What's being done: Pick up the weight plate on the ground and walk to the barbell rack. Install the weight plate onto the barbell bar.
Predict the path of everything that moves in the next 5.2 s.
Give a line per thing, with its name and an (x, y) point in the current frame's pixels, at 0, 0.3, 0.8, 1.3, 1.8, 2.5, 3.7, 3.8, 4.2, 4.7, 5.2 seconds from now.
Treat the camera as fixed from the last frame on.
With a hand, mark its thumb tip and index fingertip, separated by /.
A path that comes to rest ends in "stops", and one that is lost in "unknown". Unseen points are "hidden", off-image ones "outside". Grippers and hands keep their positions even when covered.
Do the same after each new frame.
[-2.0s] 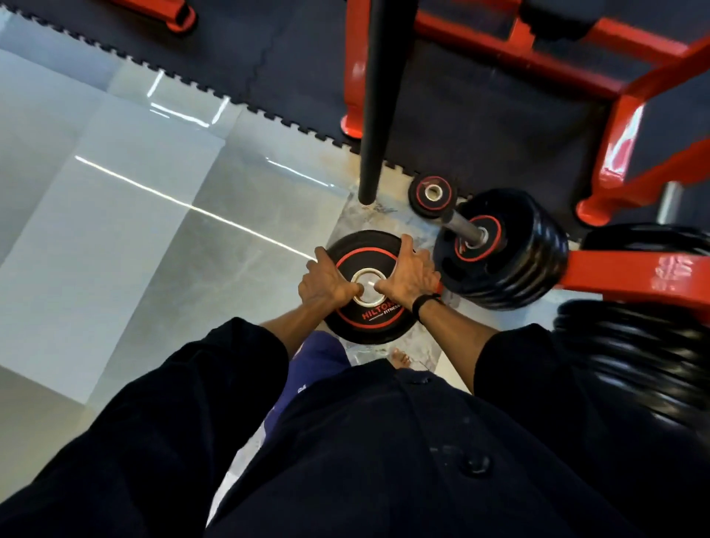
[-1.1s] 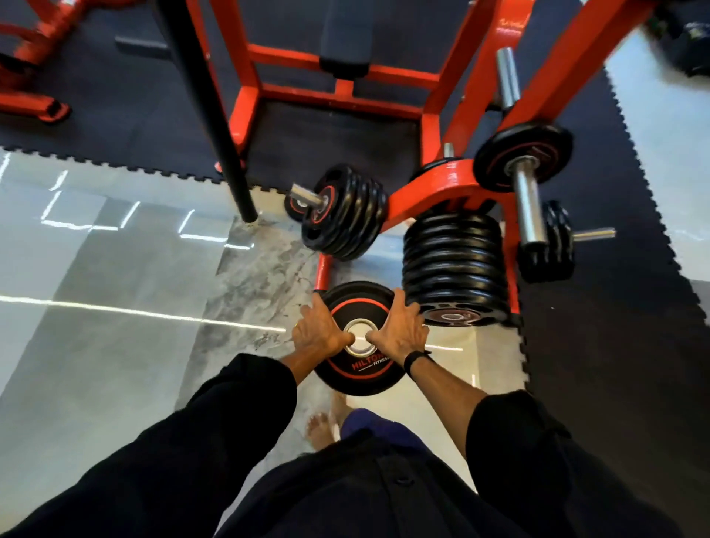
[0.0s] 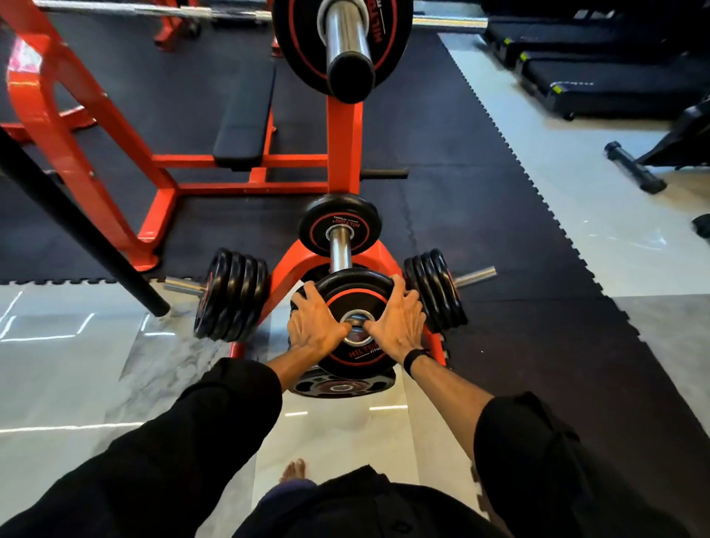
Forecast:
black weight plate with red ring: (357, 326) (347, 317) (345, 316) (346, 313) (346, 309) (342, 251) (337, 240) stops
left hand: (354, 328)/(313, 288) (342, 317)/(304, 281) (342, 317)/(301, 276) (341, 326)/(306, 279) (326, 322)/(308, 286) (318, 263)/(291, 216) (302, 311)/(286, 305) (282, 319)/(266, 314) (189, 355)/(175, 356) (91, 351)/(82, 352) (70, 284)/(63, 285)
right hand: (363, 324)/(393, 279) (355, 312)/(381, 270) (349, 314)/(378, 271) (339, 320)/(380, 276) (362, 313)/(378, 277) (343, 260)/(386, 213) (324, 282)/(340, 240) (301, 295)/(312, 249) (235, 328)/(239, 283) (136, 334)/(148, 292) (117, 267)/(133, 237)

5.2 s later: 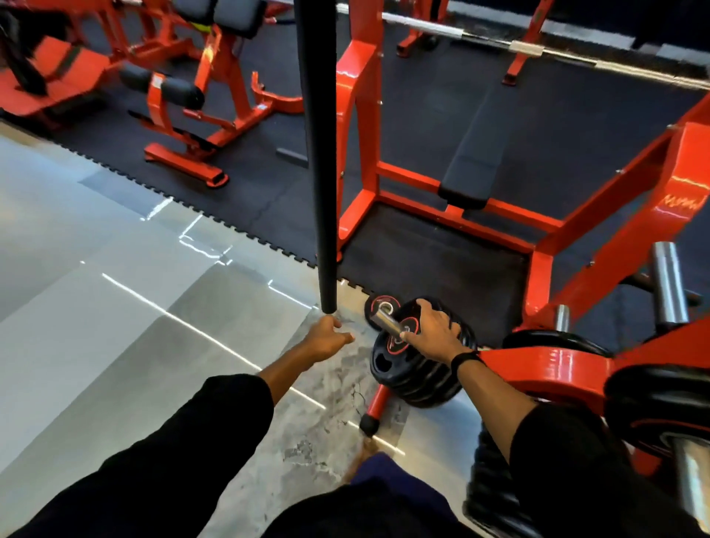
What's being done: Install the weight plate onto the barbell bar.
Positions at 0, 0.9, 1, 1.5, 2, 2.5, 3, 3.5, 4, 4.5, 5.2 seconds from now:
black weight plate with red ring: (383, 310) (383, 310) (383, 310) (383, 310) (385, 309) (384, 309) (402, 260) (398, 279) (327, 346) (259, 466) outside
left hand: (355, 331)/(341, 321) (390, 235)/(386, 234) (389, 232)/(385, 231) (394, 274)/(390, 271) (380, 306)/(376, 293) (384, 305)/(380, 290) (403, 254)/(403, 239) (398, 272)/(419, 262) (331, 338)/(379, 338) (261, 469)/(321, 461) outside
right hand: (401, 332)/(419, 300) (425, 240)/(443, 237) (422, 234)/(439, 235) (410, 275)/(422, 279) (385, 309)/(404, 305) (387, 311)/(405, 306) (407, 261)/(431, 260) (402, 280)/(432, 295) (330, 345)/(354, 387) (254, 484)/outside outside

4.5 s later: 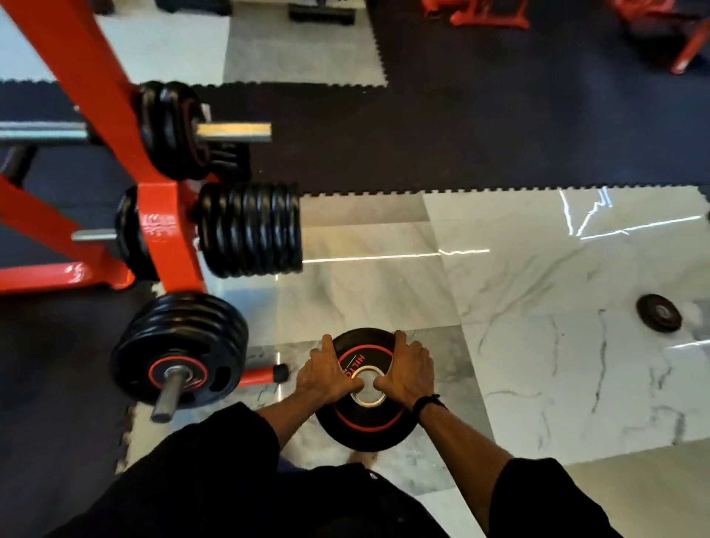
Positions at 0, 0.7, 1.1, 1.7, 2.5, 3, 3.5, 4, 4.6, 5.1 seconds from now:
black weight plate with red ring: (368, 387) (385, 223) (315, 145) (278, 136) (272, 137) (268, 141) (229, 139) (205, 143) stops
left hand: (369, 379)/(336, 343) (382, 214)/(347, 198) (316, 132)/(274, 133) (283, 117)/(246, 131) (277, 123)/(235, 129) (277, 134)/(241, 132) (248, 155)/(196, 128) (225, 165)/(164, 129) (245, 165)/(184, 137) (270, 171)/(214, 158)
right hand: (379, 377)/(400, 336) (389, 212)/(397, 179) (316, 131)/(304, 93) (276, 124)/(244, 89) (278, 122)/(238, 93) (276, 122)/(246, 92) (250, 126)/(208, 85) (228, 116)/(179, 81) (243, 111)/(191, 75) (246, 103)/(197, 72)

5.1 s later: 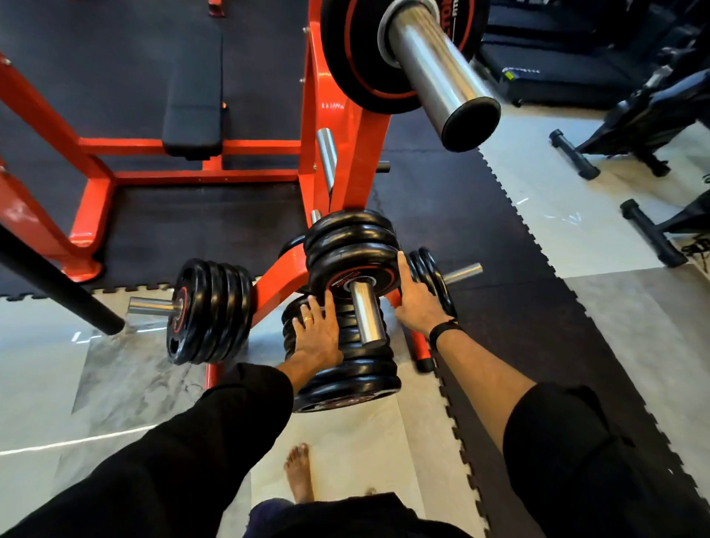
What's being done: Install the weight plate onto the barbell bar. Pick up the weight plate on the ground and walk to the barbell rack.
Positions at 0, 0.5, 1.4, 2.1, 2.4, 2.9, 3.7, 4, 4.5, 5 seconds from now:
left hand: (337, 354)/(324, 291) (410, 419)/(398, 364) outside outside unknown
right hand: (402, 308)/(404, 250) (453, 358)/(464, 303) outside outside unknown

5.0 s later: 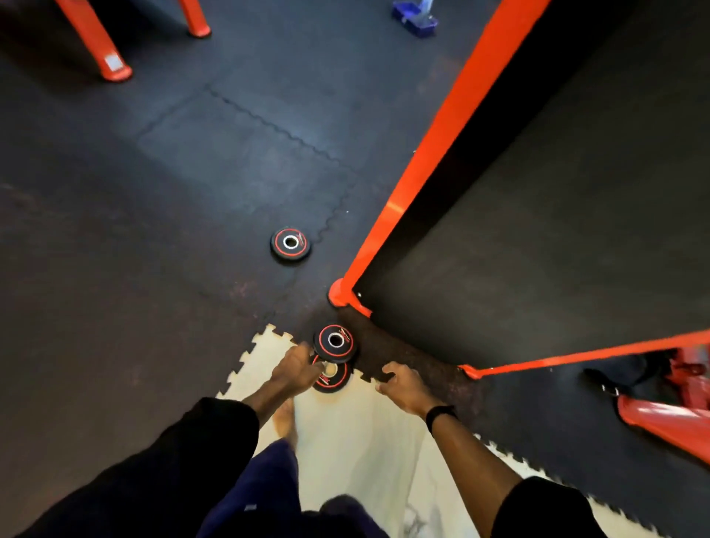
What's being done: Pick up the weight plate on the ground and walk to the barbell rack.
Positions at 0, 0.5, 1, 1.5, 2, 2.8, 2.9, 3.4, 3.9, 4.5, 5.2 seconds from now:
black weight plate with red ring: (335, 341) (335, 341) (335, 341) (336, 341) (322, 333) outside outside hidden hidden hidden hidden
left hand: (321, 363)/(311, 355) (327, 330)/(314, 332) (327, 355)/(319, 357) (325, 343)/(314, 348) (318, 331)/(311, 352) outside unknown
right hand: (377, 387)/(384, 372) (368, 334)/(368, 331) (358, 337)/(361, 338) (339, 338)/(346, 335) (324, 329)/(329, 322) outside unknown

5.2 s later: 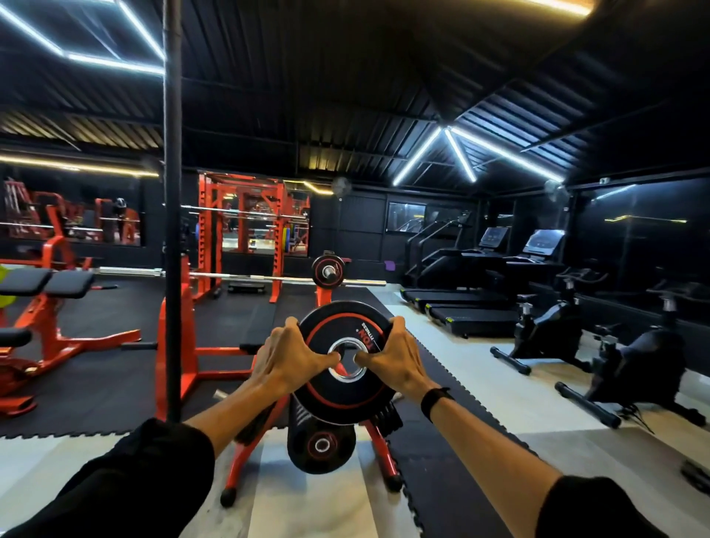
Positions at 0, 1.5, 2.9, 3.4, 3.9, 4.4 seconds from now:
black weight plate with red ring: (347, 362) (337, 281) (333, 276) stops
left hand: (342, 354)/(304, 333) (336, 276)/(320, 271) (328, 265)/(319, 270) (328, 269)/(313, 254) (326, 270)/(318, 262) (327, 269)/(319, 262)
right hand: (347, 358)/(379, 331) (340, 280)/(350, 272) (338, 268)/(343, 267) (333, 266)/(349, 258) (333, 268)/(343, 264) (333, 268)/(343, 266)

